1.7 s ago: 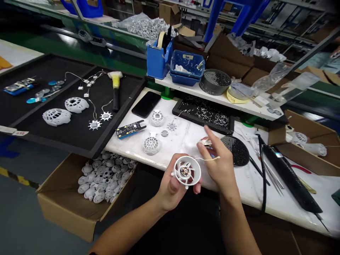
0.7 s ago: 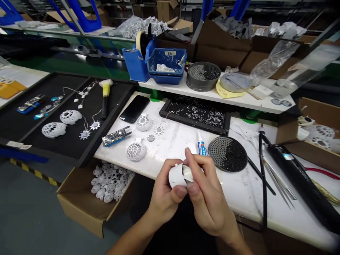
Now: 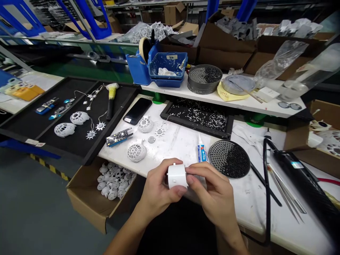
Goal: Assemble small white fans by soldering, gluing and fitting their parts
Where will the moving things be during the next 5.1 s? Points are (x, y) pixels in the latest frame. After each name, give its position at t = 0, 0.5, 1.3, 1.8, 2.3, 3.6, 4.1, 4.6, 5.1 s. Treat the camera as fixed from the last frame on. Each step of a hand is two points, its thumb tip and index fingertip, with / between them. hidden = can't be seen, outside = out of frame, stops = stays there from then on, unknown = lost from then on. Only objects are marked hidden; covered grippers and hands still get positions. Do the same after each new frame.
white cylindrical fan housing with wire: (177, 176) (174, 175) (176, 172) (182, 165) (182, 165) hidden hidden hidden hidden
black circuit board with blue battery: (120, 137) (120, 137) (120, 137) (120, 137) (120, 137) (145, 171) (148, 172) (150, 171) (151, 170)
left hand: (186, 187)/(182, 165) (179, 177)/(179, 160) (172, 179)/(170, 169) (151, 178)/(151, 183) (144, 175)/(148, 174) (141, 178)/(151, 163) (144, 179)/(152, 165) (147, 176)/(155, 164) (148, 177)/(154, 164)
right hand: (189, 178)/(185, 172) (186, 181)/(181, 174) (177, 180)/(178, 154) (155, 180)/(150, 174) (154, 180)/(151, 180) (157, 169)/(153, 172) (160, 168)/(155, 174) (160, 167)/(155, 170) (160, 168)/(156, 168)

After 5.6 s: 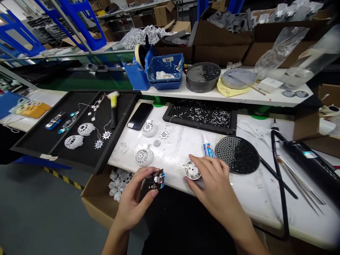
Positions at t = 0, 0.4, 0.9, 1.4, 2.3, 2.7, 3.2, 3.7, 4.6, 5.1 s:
white cylindrical fan housing with wire: (192, 170) (194, 180) (197, 174) (196, 165) (185, 158) (186, 160) (185, 159) (193, 157) (191, 165) (190, 164)
small white fan impeller: hidden hidden hidden (198, 166) (188, 159) (188, 161) (185, 160) (190, 156) (195, 163) (193, 163)
black circuit board with blue battery: (156, 180) (151, 177) (171, 165) hidden hidden hidden hidden hidden (174, 147) (174, 147)
left hand: (153, 189)/(151, 171) (149, 185)/(145, 168) (167, 174)/(170, 159) (188, 170)/(191, 154) (183, 167)/(186, 152) (182, 167)/(185, 156) (184, 166)/(184, 148) (190, 160)/(195, 146) (194, 174)/(196, 155) (194, 176)/(194, 159)
right hand: (189, 176)/(189, 158) (191, 188)/(188, 168) (191, 178)/(197, 157) (189, 172)/(200, 155) (188, 171)/(191, 164) (188, 173)/(188, 160) (189, 176)/(189, 157) (274, 186)/(269, 171) unknown

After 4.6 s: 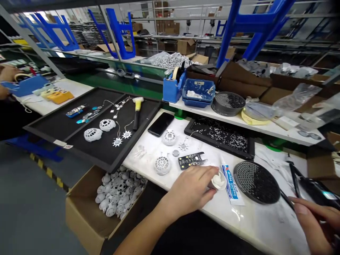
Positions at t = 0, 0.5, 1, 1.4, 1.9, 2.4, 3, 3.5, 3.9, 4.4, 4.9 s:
white cylindrical fan housing with wire: (218, 181) (216, 180) (215, 180) (214, 179) (213, 181) (217, 181) (215, 180) (216, 182) (216, 179) (218, 180) (272, 204)
small white fan impeller: (218, 180) (217, 179) (215, 179) (214, 178) (212, 179) (217, 179) (215, 180) (216, 181) (216, 177) (217, 178) (278, 204)
black circuit board with blue battery: (191, 161) (191, 161) (191, 161) (191, 161) (191, 161) (191, 161) (191, 161) (191, 161) (191, 161) (191, 161) (199, 168)
mallet with yellow and black handle: (138, 110) (138, 110) (137, 108) (176, 73) (254, 210) (308, 246) (261, 203) (142, 110) (141, 107) stops
left hand: (217, 192)/(220, 172) (217, 194)/(217, 176) (218, 195)/(214, 182) (216, 191)/(216, 171) (217, 190)/(216, 171) (217, 190)/(216, 171) (219, 192)/(217, 174) (220, 198)/(214, 177) (216, 193)/(216, 168) (201, 185)/(214, 164) (207, 177)/(206, 153)

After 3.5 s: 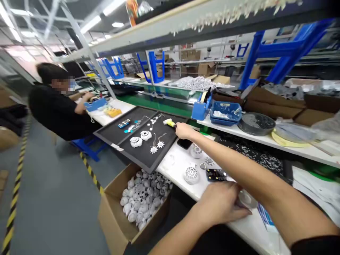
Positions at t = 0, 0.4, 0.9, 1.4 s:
white cylindrical fan housing with wire: (247, 199) (247, 195) (249, 197) (312, 222)
small white fan impeller: (247, 198) (247, 193) (248, 195) (319, 223)
black circuit board with blue battery: (216, 175) (216, 175) (216, 175) (227, 182)
left hand: (253, 216)/(244, 194) (247, 210)/(246, 183) (231, 197)/(245, 177) (239, 189)/(236, 166)
right hand: (174, 132)/(175, 129) (200, 136)/(198, 131) (238, 196)/(242, 185) (281, 212)/(298, 196)

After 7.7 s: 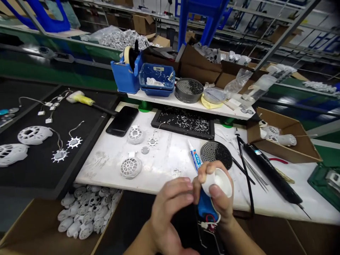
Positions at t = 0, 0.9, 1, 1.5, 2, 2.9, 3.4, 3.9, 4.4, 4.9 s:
white cylindrical fan housing with wire: (218, 184) (188, 169) (185, 167) (187, 165) (182, 172) hidden hidden hidden (179, 177) (181, 185)
small white fan impeller: (220, 183) (187, 167) (184, 165) hidden hidden hidden hidden hidden hidden hidden
black circuit board with blue battery: (208, 216) (159, 205) (162, 204) (165, 200) (161, 199) (157, 188) (156, 188) (150, 188) (112, 156) (104, 161)
left hand: outside/(189, 198) (163, 203)/(163, 186) (166, 203)/(166, 186) (170, 200)/(166, 181) (164, 201)/(162, 181) (157, 199)/(158, 173) (156, 197)/(160, 174) (150, 198)/(147, 175) (114, 163)/(110, 146) (173, 190)/(193, 172)
right hand: (212, 186)/(210, 176) (179, 177)/(188, 158) (180, 173)/(186, 151) (180, 170)/(186, 156) (168, 174)/(177, 159) (164, 187)/(160, 186) (164, 186)/(160, 186) (162, 184)/(161, 185) (191, 177)/(183, 163) (187, 196)/(180, 192)

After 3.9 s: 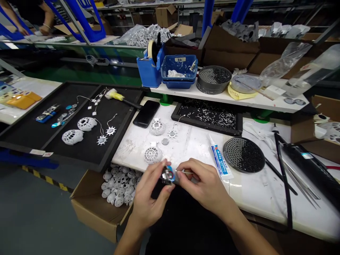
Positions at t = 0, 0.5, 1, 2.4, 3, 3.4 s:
white cylindrical fan housing with wire: hidden (197, 168) (198, 176) (229, 225) outside (225, 222)
black circuit board with blue battery: (168, 175) (137, 143) (131, 147) stops
left hand: (168, 183)/(165, 162) (138, 149)/(135, 135) (190, 180)/(212, 166) (218, 221)/(220, 199) outside/(216, 231) (227, 250)/(216, 182)
right hand: (180, 172)/(178, 173) (209, 170)/(202, 155) (204, 188)/(197, 183) (257, 215)/(249, 210) (239, 218)/(230, 210) (240, 199)/(229, 191)

